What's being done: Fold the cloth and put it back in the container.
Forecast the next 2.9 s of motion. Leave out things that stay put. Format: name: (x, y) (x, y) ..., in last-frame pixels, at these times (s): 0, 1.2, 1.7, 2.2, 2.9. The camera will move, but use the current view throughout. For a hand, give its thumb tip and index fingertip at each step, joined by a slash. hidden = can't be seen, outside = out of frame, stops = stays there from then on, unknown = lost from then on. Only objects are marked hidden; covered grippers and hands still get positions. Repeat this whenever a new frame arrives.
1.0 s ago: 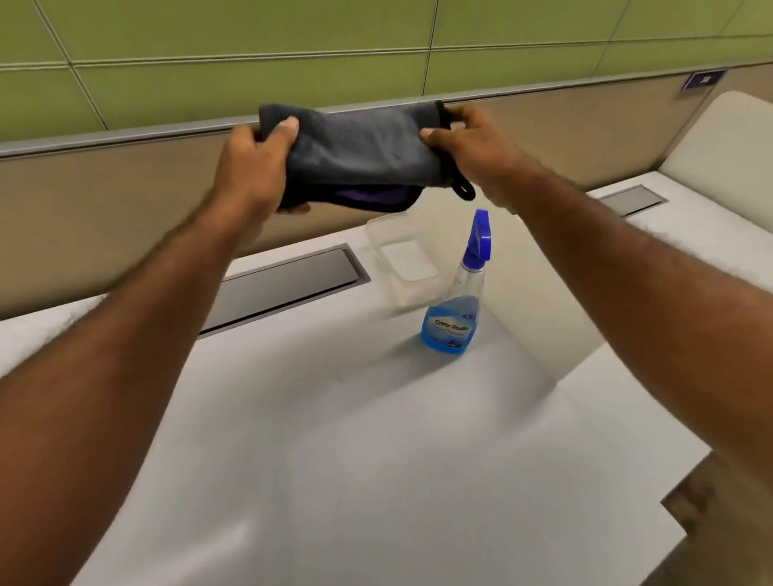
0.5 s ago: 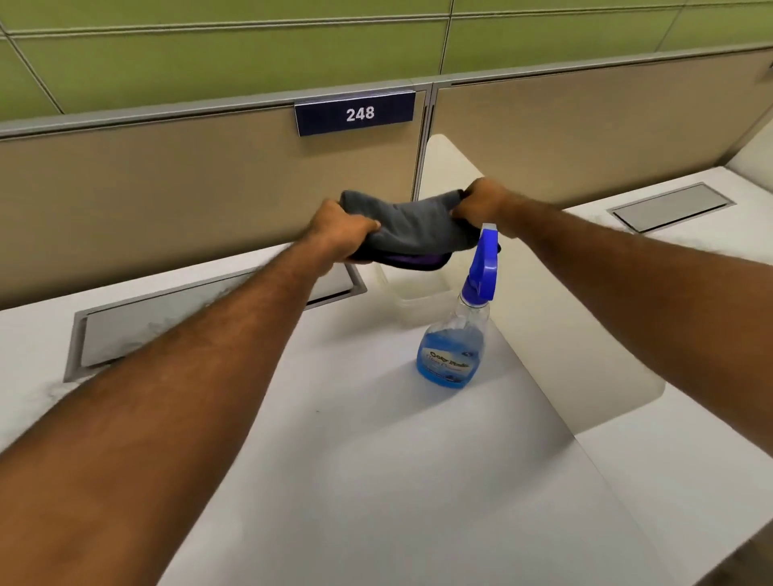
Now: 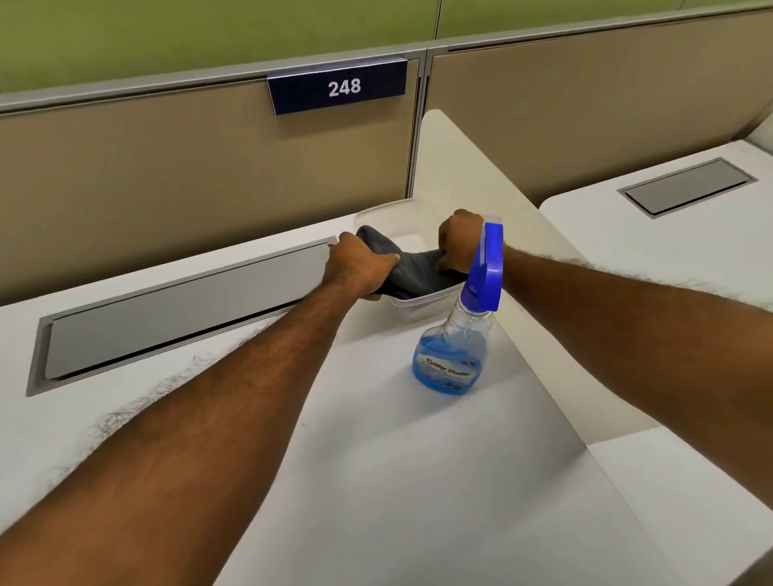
blue spray bottle: (461, 326) (460, 327) (486, 237) (419, 171) (416, 194)
left hand: (399, 256)/(359, 245) (343, 333)/(321, 314) (336, 319)/(317, 302) (396, 304)/(372, 278) (409, 306)/(382, 284)
right hand: (440, 262)/(449, 250) (433, 322)/(458, 292) (460, 202)/(473, 209) (400, 157)/(406, 150) (390, 185)/(415, 165)

